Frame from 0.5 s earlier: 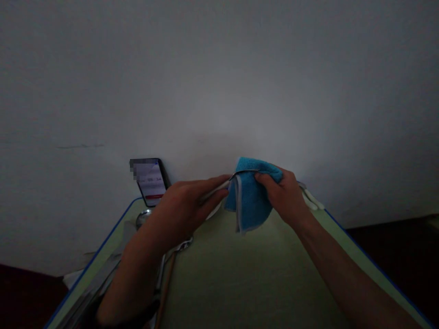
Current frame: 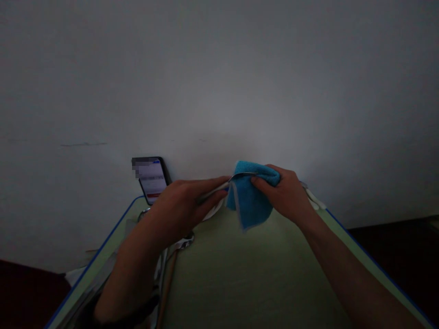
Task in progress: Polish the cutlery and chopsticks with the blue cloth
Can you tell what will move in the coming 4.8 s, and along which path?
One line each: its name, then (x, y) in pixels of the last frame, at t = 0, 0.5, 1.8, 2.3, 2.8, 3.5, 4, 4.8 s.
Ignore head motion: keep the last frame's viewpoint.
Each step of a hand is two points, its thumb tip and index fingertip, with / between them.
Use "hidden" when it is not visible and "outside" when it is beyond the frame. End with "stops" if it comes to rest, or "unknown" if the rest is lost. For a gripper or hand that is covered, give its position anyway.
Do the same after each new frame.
blue cloth: (251, 194) (250, 194) (253, 212) (256, 204) (251, 215) (260, 204) (262, 201) (251, 216)
metal fork with pale handle: (224, 186) (223, 187) (221, 193) (222, 201) (221, 201) (221, 199) (221, 202) (222, 204)
left hand: (227, 196)/(231, 179) (229, 197)/(233, 181) (226, 198)/(220, 213) (230, 203)/(223, 219) (229, 203)/(221, 220) (224, 201)/(222, 212) (226, 204)/(225, 207) (226, 206)/(224, 208)
right hand: (254, 178)/(254, 181) (253, 180)/(253, 183) (246, 185)/(243, 193) (255, 173)/(256, 195) (253, 190)/(236, 193) (256, 184)/(250, 181) (257, 181)/(251, 181) (253, 204)/(248, 208)

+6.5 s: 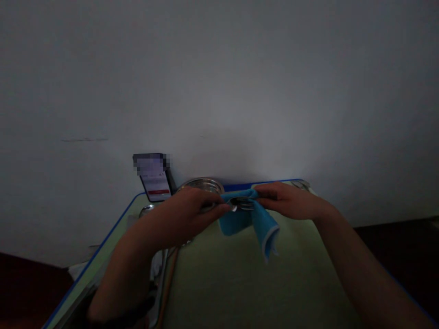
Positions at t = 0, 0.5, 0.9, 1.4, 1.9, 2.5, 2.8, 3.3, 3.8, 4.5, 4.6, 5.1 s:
blue cloth: (252, 218) (249, 220) (257, 225) (257, 226) (258, 229) (258, 233) (260, 240) (264, 248) (255, 231) (247, 218) (248, 217) (247, 213)
metal fork with pale handle: (224, 205) (221, 205) (221, 209) (219, 210) (220, 209) (222, 211) (226, 215) (229, 219) (224, 213) (223, 208) (223, 208) (222, 205)
left hand: (231, 207)/(228, 216) (227, 206)/(222, 216) (226, 211)/(219, 219) (221, 212)/(217, 220) (225, 213)/(221, 218) (230, 214)/(220, 221) (234, 216)/(226, 221) (236, 220)/(227, 230) (233, 215)/(225, 223) (232, 211)/(230, 219) (231, 209)/(229, 216) (226, 209)/(223, 216)
right hand: (255, 204)/(250, 209) (253, 205)/(256, 213) (253, 205)/(249, 207) (254, 207)/(248, 206) (253, 210)/(248, 209) (250, 213)/(246, 214) (246, 217)/(244, 216) (250, 221)/(244, 222) (249, 209)/(241, 209) (254, 208)/(238, 191) (254, 207)/(238, 194) (253, 204)/(253, 197)

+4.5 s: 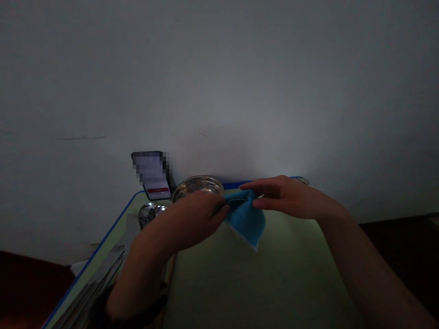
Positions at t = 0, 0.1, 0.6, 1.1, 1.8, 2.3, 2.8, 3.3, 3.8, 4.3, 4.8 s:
blue cloth: (247, 216) (248, 215) (247, 211) (248, 237) (250, 231) (248, 235) (251, 220) (242, 208) (243, 210) (241, 219) (244, 221)
metal fork with pale handle: (222, 207) (223, 207) (221, 203) (222, 212) (222, 202) (220, 206) (219, 192) (216, 188) (219, 190) (220, 197) (221, 198)
left hand: (232, 209)/(230, 217) (231, 207)/(228, 214) (226, 207)/(222, 214) (231, 215)/(228, 227) (232, 206)/(229, 217) (228, 209)/(223, 222) (228, 197)/(227, 204) (225, 193)/(225, 202) (228, 195)/(224, 203) (227, 200)/(223, 209) (227, 200)/(224, 209)
right hand: (254, 206)/(237, 189) (254, 205)/(238, 192) (252, 202)/(253, 195) (253, 222)/(252, 215) (237, 207)/(244, 212) (250, 220)/(252, 224) (244, 198)/(249, 198) (250, 189)/(249, 194) (243, 188)/(247, 195) (237, 204)/(238, 202) (244, 200)/(236, 199)

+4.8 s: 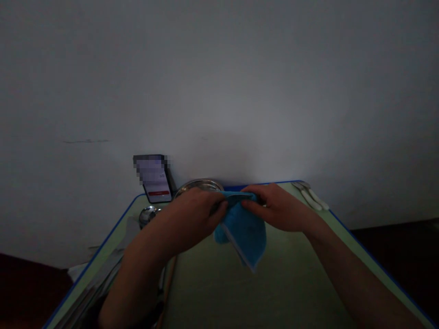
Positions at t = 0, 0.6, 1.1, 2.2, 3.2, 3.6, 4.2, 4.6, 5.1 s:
blue cloth: (245, 227) (244, 223) (244, 227) (243, 229) (261, 229) (262, 231) (261, 224) (259, 215) (255, 237)
metal fork with pale handle: (222, 203) (224, 199) (223, 200) (221, 204) (219, 228) (228, 227) (233, 230) (234, 236) (227, 234)
left hand: (228, 206)/(225, 214) (230, 203)/(226, 210) (230, 205)/(226, 212) (231, 206)/(225, 214) (235, 206)/(232, 206) (234, 207)/(231, 208) (235, 207)/(231, 211) (238, 211)/(229, 217) (238, 207)/(231, 213)
right hand: (245, 205)/(237, 204) (248, 198)/(236, 198) (245, 201)/(235, 199) (243, 205)/(228, 201) (247, 205)/(240, 201) (247, 206)/(240, 202) (251, 206)/(245, 207) (252, 189)/(258, 207) (251, 205)/(235, 215)

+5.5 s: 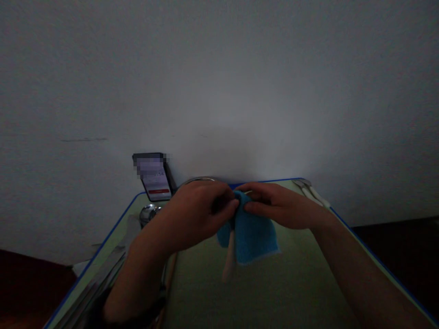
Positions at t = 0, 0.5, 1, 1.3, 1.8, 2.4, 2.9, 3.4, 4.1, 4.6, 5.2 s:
blue cloth: (250, 230) (264, 224) (267, 237) (269, 234) (271, 235) (269, 214) (274, 225) (269, 227) (271, 223) (273, 221) (277, 225)
metal fork with pale handle: (232, 233) (232, 233) (230, 235) (233, 234) (237, 225) (227, 192) (226, 202) (224, 203) (221, 201) (221, 203) (222, 205)
left hand: (237, 204)/(228, 209) (234, 207)/(228, 212) (235, 207)/(230, 210) (237, 206)/(232, 211) (244, 198)/(237, 201) (232, 201)/(233, 205) (230, 210)/(232, 212) (231, 209)/(233, 213) (226, 207)/(229, 209) (227, 210)/(230, 213) (228, 212)/(229, 215)
right hand: (247, 210)/(231, 197) (252, 202)/(240, 192) (247, 206)/(233, 200) (248, 206)/(236, 203) (250, 197)/(242, 197) (255, 186)/(247, 183) (253, 203)/(245, 170) (247, 204)/(240, 179) (258, 204)/(254, 205) (261, 201)/(249, 195) (261, 206)/(250, 201)

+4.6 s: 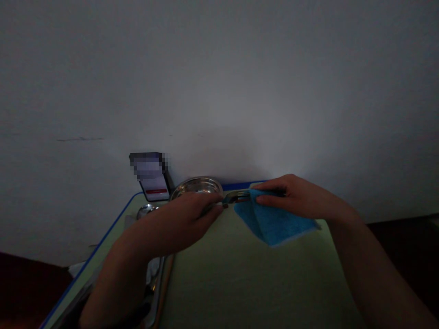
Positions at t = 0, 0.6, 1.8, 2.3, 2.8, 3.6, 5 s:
blue cloth: (272, 219) (276, 224) (277, 229) (276, 231) (273, 227) (282, 230) (270, 236)
metal fork with pale handle: (219, 202) (220, 204) (222, 203) (222, 202) (224, 207) (223, 208) (221, 213)
left hand: (225, 209)/(228, 212) (226, 211)/(227, 214) (229, 210)/(228, 216) (229, 210)/(233, 212) (229, 214)/(230, 219) (230, 213)/(229, 220) (227, 217)/(225, 228)
right hand: (259, 200)/(247, 194) (260, 205)/(249, 200) (257, 199)/(251, 198) (258, 197)/(250, 197) (265, 203)/(262, 200) (262, 209)/(257, 207) (251, 213)/(248, 210)

